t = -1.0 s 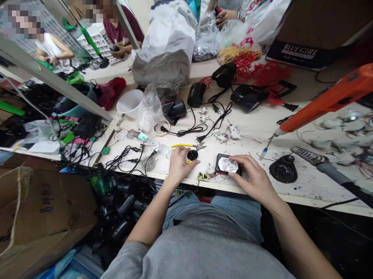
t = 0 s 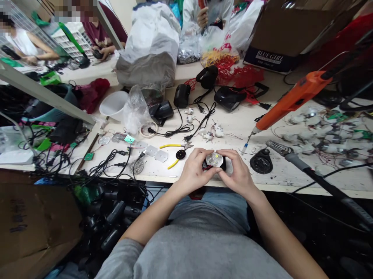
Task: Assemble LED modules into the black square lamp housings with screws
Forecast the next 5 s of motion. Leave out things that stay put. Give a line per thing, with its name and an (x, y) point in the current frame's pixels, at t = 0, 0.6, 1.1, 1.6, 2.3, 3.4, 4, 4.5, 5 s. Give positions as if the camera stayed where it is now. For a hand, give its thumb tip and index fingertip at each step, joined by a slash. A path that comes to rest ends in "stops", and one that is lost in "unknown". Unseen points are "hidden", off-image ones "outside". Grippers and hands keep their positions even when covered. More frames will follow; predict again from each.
orange electric screwdriver: (290, 100) (290, 100) (290, 100) (290, 100) (278, 100) (292, 137) (276, 136) (267, 139) (297, 142)
left hand: (221, 169)/(214, 152) (219, 165)/(213, 148) (202, 163)/(203, 156) (211, 167)/(215, 154) (230, 144)/(234, 138) (220, 163)/(219, 154) (221, 164)/(220, 155) (221, 165)/(220, 155) (221, 164)/(218, 160)
right hand: (219, 165)/(218, 153) (216, 160)/(213, 153) (216, 160)/(206, 155) (219, 160)/(210, 159) (245, 104)/(262, 92) (354, 159)/(258, 130) (321, 147)/(240, 128) (301, 151)/(238, 136) (346, 166)/(248, 135)

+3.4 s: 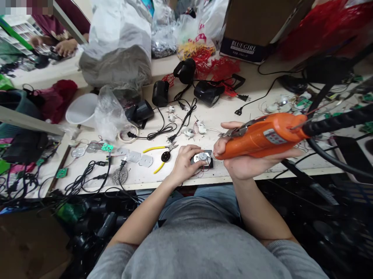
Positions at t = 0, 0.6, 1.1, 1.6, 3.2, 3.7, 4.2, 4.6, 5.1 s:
orange electric screwdriver: (261, 137) (244, 135) (234, 134) hidden (222, 115) (237, 98) stops
left hand: (206, 161)/(204, 152) (206, 162)/(204, 152) (206, 162)/(205, 153) (205, 163)/(203, 159) (200, 165)/(199, 166) (199, 164)/(198, 166) (199, 163)/(196, 166) (193, 159)/(192, 162) (191, 153)/(190, 157)
right hand: (317, 154)/(232, 129) (288, 144)/(217, 128) (273, 147)/(216, 135) (309, 167)/(222, 137) (244, 113)/(222, 109) (204, 160)/(195, 158) (269, 134)/(275, 105) (197, 176)/(194, 180) (181, 166)/(180, 166)

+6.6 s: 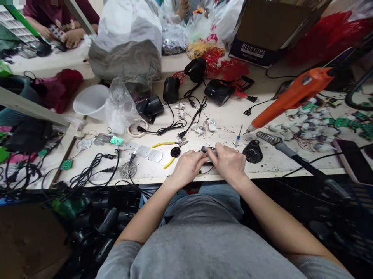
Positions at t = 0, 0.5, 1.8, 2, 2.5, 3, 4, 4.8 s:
orange electric screwdriver: (290, 97) (290, 97) (290, 97) (290, 97) (290, 97) (290, 97) (342, 159) (308, 150)
left hand: (206, 158)/(204, 160) (207, 162)/(207, 158) (203, 164)/(204, 167) (203, 165)/(205, 165) (201, 160)/(203, 162) (210, 156)/(209, 158) (215, 171)/(211, 172) (220, 172)/(218, 172)
right hand: (207, 145)/(216, 151) (208, 143)/(215, 151) (211, 163)/(201, 158) (209, 164)/(203, 167) (205, 167)/(202, 165) (262, 106)/(308, 89) (277, 158)/(265, 144) (258, 160)/(254, 142)

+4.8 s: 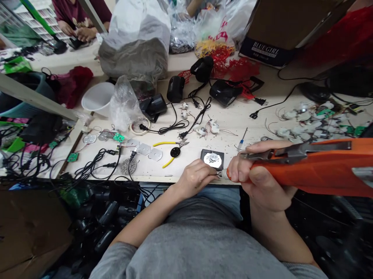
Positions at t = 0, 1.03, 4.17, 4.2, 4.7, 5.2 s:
orange electric screwdriver: (306, 167) (276, 131) (259, 179) (259, 179) (256, 173) (252, 166)
left hand: (219, 177)/(217, 176) (216, 162)/(212, 164) (212, 169)/(209, 173) (212, 169)/(209, 173) (212, 166)/(209, 168) (211, 166)/(210, 168)
right hand: (254, 170)/(253, 150) (324, 144)/(242, 125) (273, 170)/(240, 158) (274, 170)/(239, 158) unknown

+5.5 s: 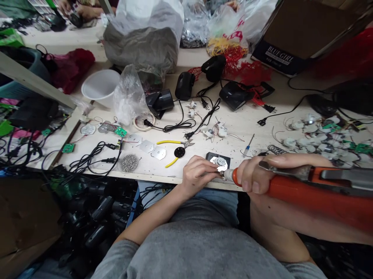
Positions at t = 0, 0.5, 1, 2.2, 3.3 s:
orange electric screwdriver: (303, 188) (305, 171) (269, 140) (298, 150) (358, 173)
left hand: (221, 172)/(217, 173) (219, 164)/(218, 165) (222, 167)/(221, 155) (222, 165)/(224, 158) (227, 169)/(230, 158)
right hand: (304, 176)/(280, 163) (313, 166)/(261, 148) (323, 157)/(235, 134) (338, 164)/(262, 141) outside/(292, 146)

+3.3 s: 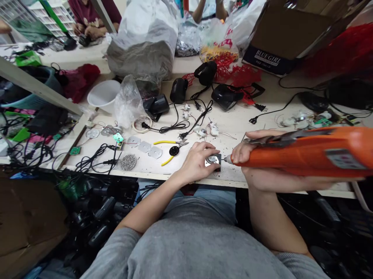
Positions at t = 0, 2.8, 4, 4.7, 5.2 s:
orange electric screwdriver: (303, 153) (278, 180) (287, 151) (258, 139) (250, 140)
left hand: (217, 165)/(219, 154) (211, 169)/(210, 176) (211, 165)/(212, 153) (213, 164)/(214, 156) (213, 164)/(214, 156)
right hand: (353, 179)/(257, 136) (302, 172)/(275, 160) (317, 174)/(247, 136) (282, 150)/(229, 138) (272, 147)/(227, 131)

